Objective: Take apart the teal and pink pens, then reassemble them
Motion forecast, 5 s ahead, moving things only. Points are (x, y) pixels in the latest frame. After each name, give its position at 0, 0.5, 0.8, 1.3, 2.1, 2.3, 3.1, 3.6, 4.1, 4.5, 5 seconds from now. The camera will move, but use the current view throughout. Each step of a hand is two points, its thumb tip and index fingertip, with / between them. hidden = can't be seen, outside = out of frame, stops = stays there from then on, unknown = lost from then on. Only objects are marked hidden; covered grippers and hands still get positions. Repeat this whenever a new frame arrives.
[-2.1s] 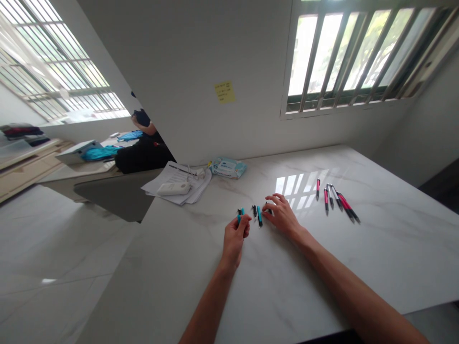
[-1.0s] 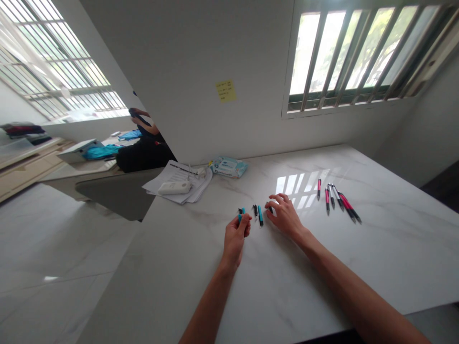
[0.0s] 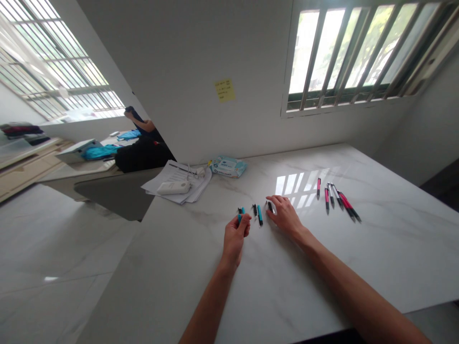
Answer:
teal pen barrel: (240, 218) (241, 217) (243, 223) (249, 223) (247, 217) (247, 215) (269, 200) (283, 205) (278, 207) (275, 210) (274, 209)
thin ink refill: (273, 209) (274, 210) (274, 214) (275, 217) hidden hidden (275, 220) stops
left hand: (249, 214)/(251, 220) (249, 213)/(252, 217) (245, 218)/(250, 212) (252, 217)/(248, 207) (244, 213)/(241, 210) (244, 213)/(240, 212) (255, 219)/(251, 220) (256, 223)/(257, 219) (258, 220)/(253, 219) (261, 221)/(256, 221) (266, 225)/(262, 226)
right hand: (270, 209)/(266, 199) (270, 207)/(266, 196) (278, 202)/(273, 196) (277, 205)/(269, 199) (254, 224)/(254, 221) (253, 222)/(255, 219) (274, 198)/(269, 193) (285, 215)/(276, 213) (280, 212)/(275, 210) (278, 214)/(273, 211) (271, 220)/(268, 214)

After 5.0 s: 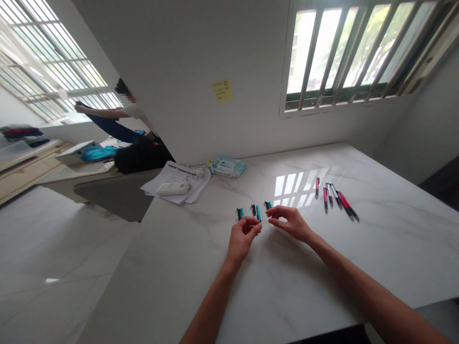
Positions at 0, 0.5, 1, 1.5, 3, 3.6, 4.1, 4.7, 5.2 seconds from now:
silver pen with black grip: (329, 194) (329, 194) (329, 194) (329, 194) (330, 190) (273, 223) (270, 227) stops
left hand: (264, 225)/(260, 226) (267, 227)/(264, 228) (256, 221)/(252, 215) (255, 222)/(253, 217) (250, 220)/(251, 218) (262, 225)/(260, 221) (269, 233)/(270, 230) (268, 230)/(271, 228) (267, 228)/(269, 226)
right hand: (269, 220)/(266, 214) (266, 227)/(264, 220) (275, 209)/(273, 209) (272, 212)/(268, 212) (333, 193)/(337, 189) (281, 209)/(285, 210) (271, 215)/(283, 225) (272, 216)/(284, 225) (271, 218)/(278, 225)

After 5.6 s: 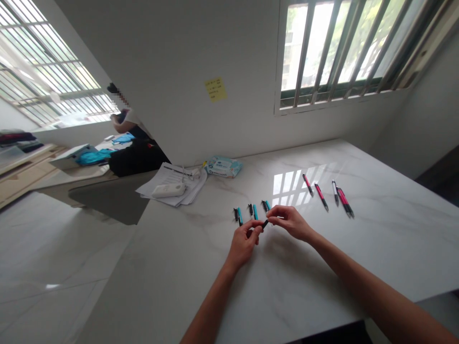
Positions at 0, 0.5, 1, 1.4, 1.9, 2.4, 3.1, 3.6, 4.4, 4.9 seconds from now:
left hand: (263, 226)/(264, 224) (262, 225)/(265, 224) (260, 229)/(261, 220) (260, 228)/(254, 221) (265, 231)/(261, 227) (263, 225)/(263, 224) stops
right hand: (269, 220)/(268, 219) (272, 218)/(272, 213) (276, 199)/(272, 196) (275, 199)/(272, 196) (257, 218)/(272, 226) (260, 219)/(264, 220) (261, 221)/(255, 205) (262, 220)/(255, 205) stops

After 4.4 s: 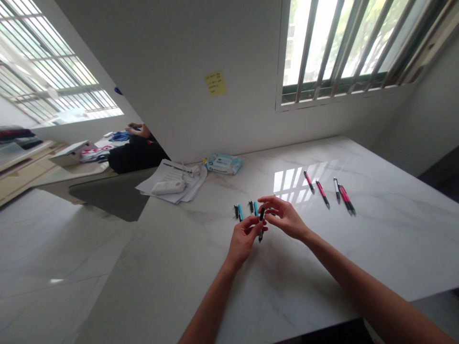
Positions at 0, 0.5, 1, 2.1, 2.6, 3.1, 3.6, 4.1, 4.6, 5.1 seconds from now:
silver pen with black grip: (261, 228) (262, 226) (264, 228) (264, 228) (257, 226) (249, 227) (240, 223) stops
black pen top with clip: hidden hidden (267, 207) (278, 197) stops
thin ink refill: hidden hidden hidden (267, 213) (271, 218) (264, 209) (256, 222) (286, 204) (286, 209) (286, 211)
left hand: (265, 223)/(266, 220) (265, 224)/(267, 222) (267, 224)/(269, 222) (268, 225)/(268, 222) (259, 219)/(259, 216) (260, 220)/(261, 220) (256, 218)/(255, 216) stops
right hand: (264, 217)/(258, 203) (265, 217)/(259, 201) (267, 215)/(267, 191) (278, 198)/(275, 192) (267, 213)/(264, 210) (271, 202)/(269, 203) (256, 227)/(253, 225) (285, 198)/(283, 196) (288, 201)/(284, 203) (288, 202)/(283, 202)

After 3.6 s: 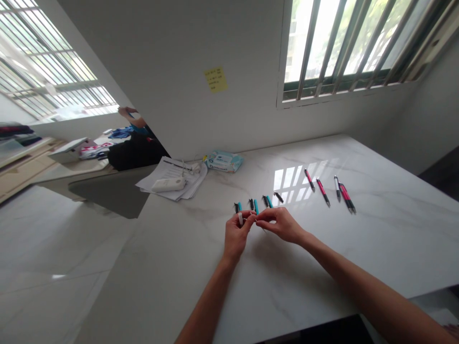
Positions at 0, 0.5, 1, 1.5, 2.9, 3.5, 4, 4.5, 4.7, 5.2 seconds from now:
silver pen with black grip: (240, 220) (239, 218) (239, 218) (241, 218) (242, 219) (244, 221) (242, 216) (243, 219) (242, 222) (250, 216)
thin ink refill: (256, 219) (286, 201) (285, 206) (286, 208) hidden hidden hidden hidden hidden (284, 209)
left hand: (256, 215)/(255, 214) (253, 213)/(251, 210) (254, 214)/(251, 212) (256, 214)/(254, 212) (258, 216)/(256, 213) (261, 219)/(256, 222) (253, 212)/(254, 210) (247, 211)/(251, 207) (246, 211)/(246, 203) (247, 211)/(242, 208)
right hand: (256, 224)/(252, 222) (285, 196)/(283, 193) (287, 199)/(284, 200) (288, 200)/(282, 199) (269, 215)/(264, 205) (258, 226)/(256, 222) (279, 198)/(274, 195) (278, 198)/(271, 196) (271, 205)/(267, 205) (256, 225)/(256, 222)

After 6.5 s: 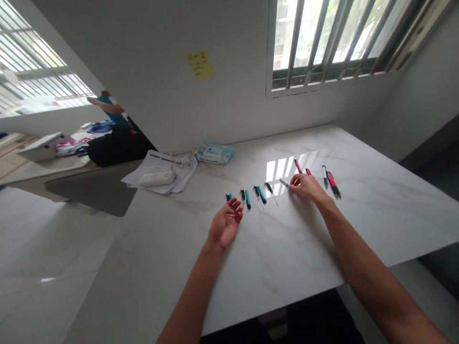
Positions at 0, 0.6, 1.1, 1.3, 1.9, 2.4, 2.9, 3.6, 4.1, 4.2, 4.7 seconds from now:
silver pen with black grip: (286, 184) (281, 183) (273, 192) stops
silver pen with black grip: (325, 176) (325, 176) (325, 176) (325, 176) (325, 176) (325, 176) (325, 176) (325, 176) (322, 174) (322, 174) (316, 172)
left hand: (236, 212)/(235, 200) (230, 205)/(236, 195) (229, 204)/(237, 194) (228, 202)/(239, 192) (231, 199)/(247, 193) (221, 198)/(232, 191) (223, 200)/(232, 193) (222, 201)/(230, 193) stops
right hand: (290, 186)/(291, 187) (282, 183)/(280, 181) (275, 191)/(273, 191) (275, 189)/(273, 189) (243, 220)/(238, 222) (271, 189)/(268, 189) (271, 192)/(267, 190) (294, 175)/(290, 173) unknown

